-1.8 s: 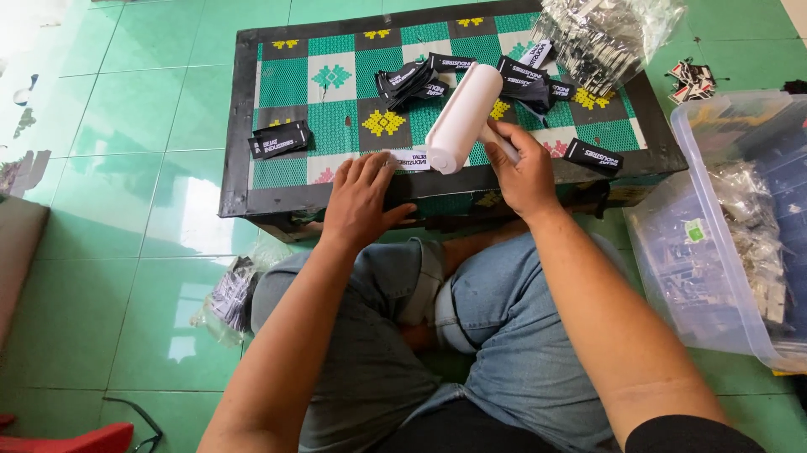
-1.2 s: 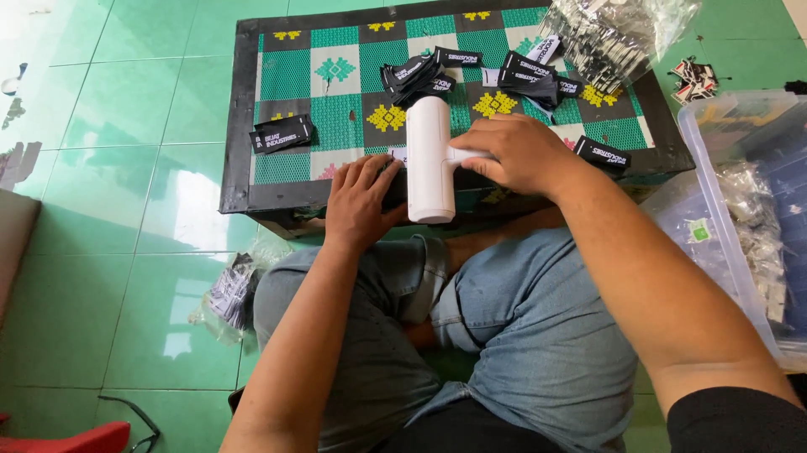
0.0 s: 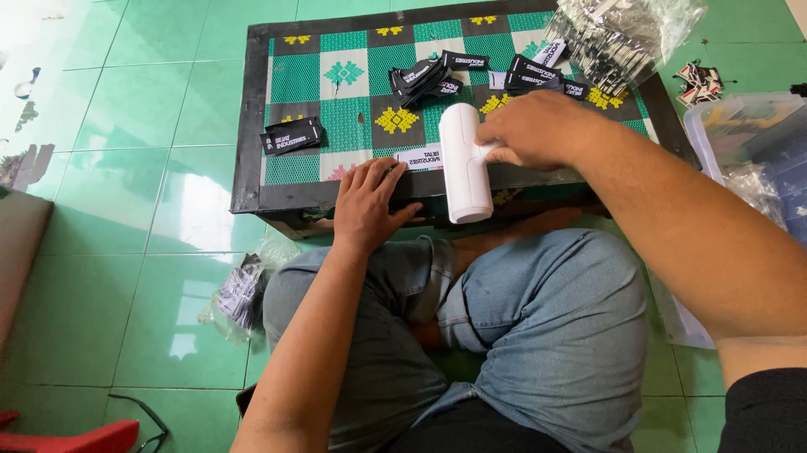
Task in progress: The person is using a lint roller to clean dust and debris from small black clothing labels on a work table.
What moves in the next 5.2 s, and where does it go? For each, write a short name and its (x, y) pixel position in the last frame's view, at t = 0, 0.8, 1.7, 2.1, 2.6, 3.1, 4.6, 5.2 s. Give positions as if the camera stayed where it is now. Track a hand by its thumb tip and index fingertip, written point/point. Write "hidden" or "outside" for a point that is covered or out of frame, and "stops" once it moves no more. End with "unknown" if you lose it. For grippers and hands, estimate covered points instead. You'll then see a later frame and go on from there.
white lint roller: (467, 162) (459, 166) (455, 168) (459, 157) (463, 157) (479, 152) (428, 158) (443, 151)
clothing label with black front and white back: (420, 159) (416, 160) (414, 161) (415, 159) (406, 152) (416, 160) (397, 155) (404, 156)
left hand: (415, 207)/(402, 166) (413, 205)/(401, 167) (411, 203)/(401, 168) (410, 204)/(401, 166) (412, 207)/(400, 169) (417, 197)/(404, 175) (396, 179)/(396, 166) (400, 182)/(398, 166)
right hand: (488, 155)/(490, 150) (482, 162)/(484, 159) (482, 163)/(485, 162) (487, 151)/(491, 149) (488, 150)/(489, 150) (510, 147)/(506, 141) (454, 154)/(455, 150) (471, 146)/(472, 139)

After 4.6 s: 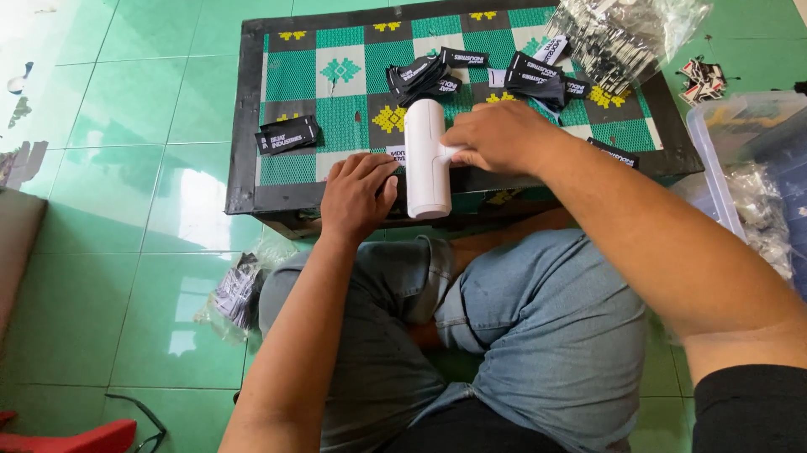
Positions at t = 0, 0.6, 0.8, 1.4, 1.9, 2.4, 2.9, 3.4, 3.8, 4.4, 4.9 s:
white lint roller: (427, 159) (443, 152) (428, 160) (451, 155) (436, 163) (437, 157) (449, 164) (429, 163) (441, 165) (477, 93) (467, 107)
clothing label with black front and white back: (396, 155) (403, 156) (396, 157) (407, 158) (398, 158) (400, 158) (405, 157) (396, 156) (400, 158) (407, 181) (308, 165)
left hand: (395, 180)/(394, 166) (399, 182)/(396, 166) (398, 181)/(395, 167) (396, 180)/(397, 165) (392, 177)/(396, 168) (393, 178)/(395, 168) (394, 181)/(395, 168) (394, 181)/(395, 167) (394, 181)/(395, 169) (406, 207)/(398, 179) (297, 155)/(300, 153)
right hand: (454, 155)/(455, 150) (471, 147)/(473, 139) (455, 160)/(453, 147) (480, 153)/(471, 141) (464, 159)/(461, 151) (469, 150)/(465, 147) (477, 157)/(473, 153) (455, 160)/(453, 152) (469, 161)/(467, 153) (496, 127)/(500, 109) (502, 131)/(495, 116)

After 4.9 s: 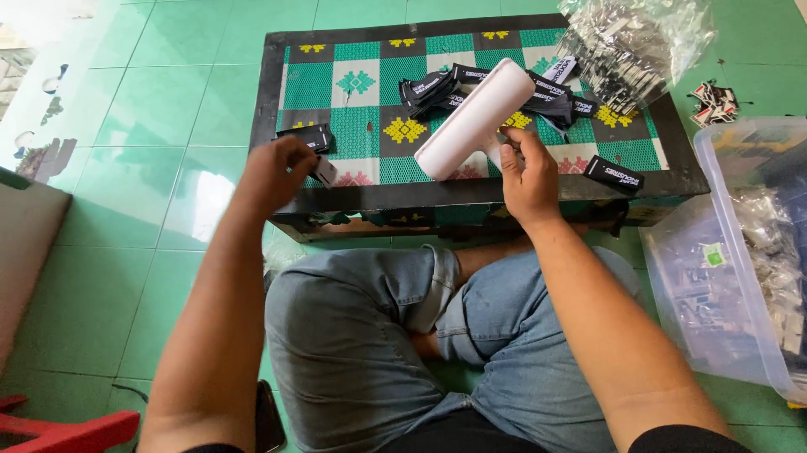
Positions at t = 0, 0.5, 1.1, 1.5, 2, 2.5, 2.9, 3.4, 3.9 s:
clothing label with black front and white back: (320, 170) (301, 138) (308, 135) (306, 138) (311, 139) (287, 146) (269, 151) (294, 147) (294, 147)
left hand: (311, 160)/(313, 158) (294, 130)/(295, 128) (304, 160)/(308, 123) (297, 159)/(298, 134) (317, 156)/(312, 128) (324, 127)/(296, 115) (331, 128)/(305, 109) (435, 85)/(421, 73) (429, 97)/(432, 94)

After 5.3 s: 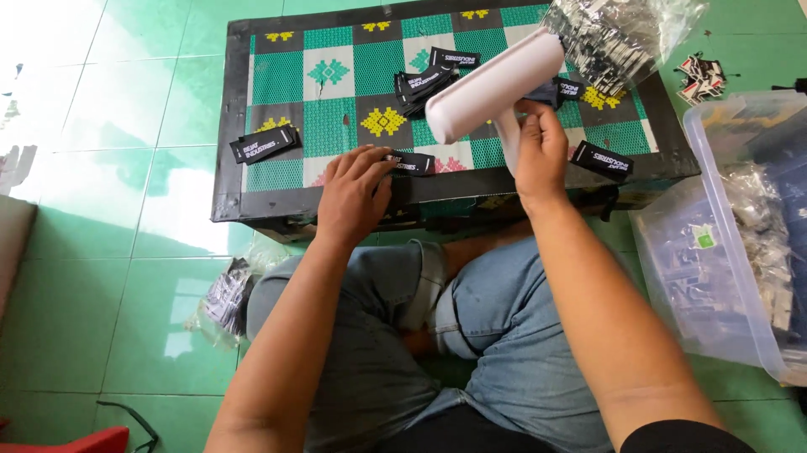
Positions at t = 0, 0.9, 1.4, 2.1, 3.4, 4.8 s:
white lint roller: (496, 88) (509, 94) (450, 125) (413, 172) (419, 176) (439, 170)
black clothing label: (409, 164) (413, 154) (397, 155) (391, 171) (394, 163) (403, 161)
right hand: (536, 116)/(516, 105) (495, 132)/(497, 134) (476, 163)/(475, 133) (443, 174)/(442, 160) (448, 177)/(452, 165) (467, 167)/(469, 157)

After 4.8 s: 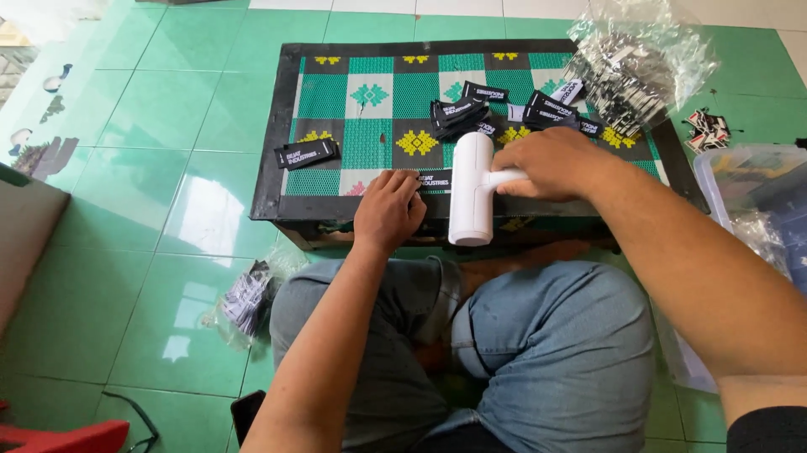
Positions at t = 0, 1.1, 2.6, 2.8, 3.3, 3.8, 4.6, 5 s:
white lint roller: (473, 187) (452, 192) (470, 187) (453, 187) (473, 188) (454, 191) (457, 189) (480, 186)
right hand: (500, 186)/(500, 179) (477, 192)/(479, 184) (497, 185)/(499, 181) (480, 188)/(483, 180) (497, 184)/(500, 179) (482, 190)/(482, 183) (484, 188)/(487, 181) (507, 184)/(509, 179)

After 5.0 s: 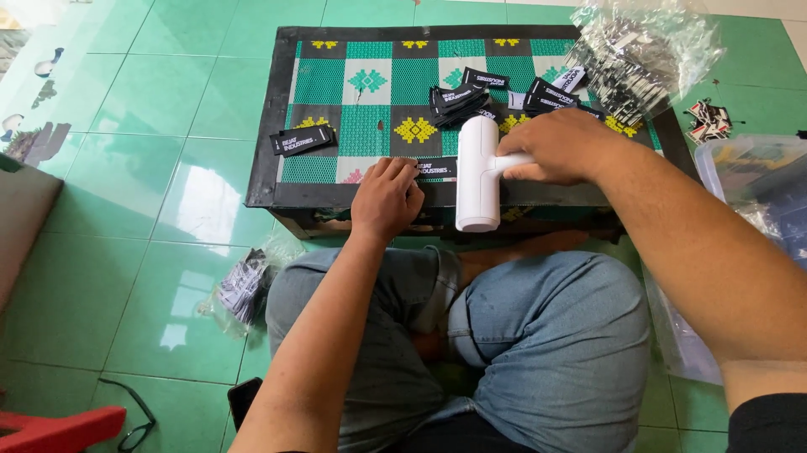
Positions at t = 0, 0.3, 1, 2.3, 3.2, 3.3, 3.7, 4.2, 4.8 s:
white lint roller: (479, 174) (451, 174) (485, 174) (460, 179) (468, 181) (471, 181) (443, 178) (463, 181) (442, 175)
black clothing label: (435, 169) (422, 168) (375, 158) (422, 168) (430, 173) (431, 173) (416, 169) (426, 172) (415, 168)
left hand: (414, 185)/(417, 175) (413, 184)/(416, 174) (418, 186)/(413, 163) (431, 207)/(425, 176) (410, 193)/(415, 176) stops
right hand: (506, 172)/(509, 166) (479, 173)/(478, 166) (512, 173)/(511, 166) (489, 179)/(491, 171) (496, 179)/(499, 175) (500, 178)/(501, 175) (472, 180)/(474, 171) (491, 180)/(491, 174) (470, 179)/(472, 165)

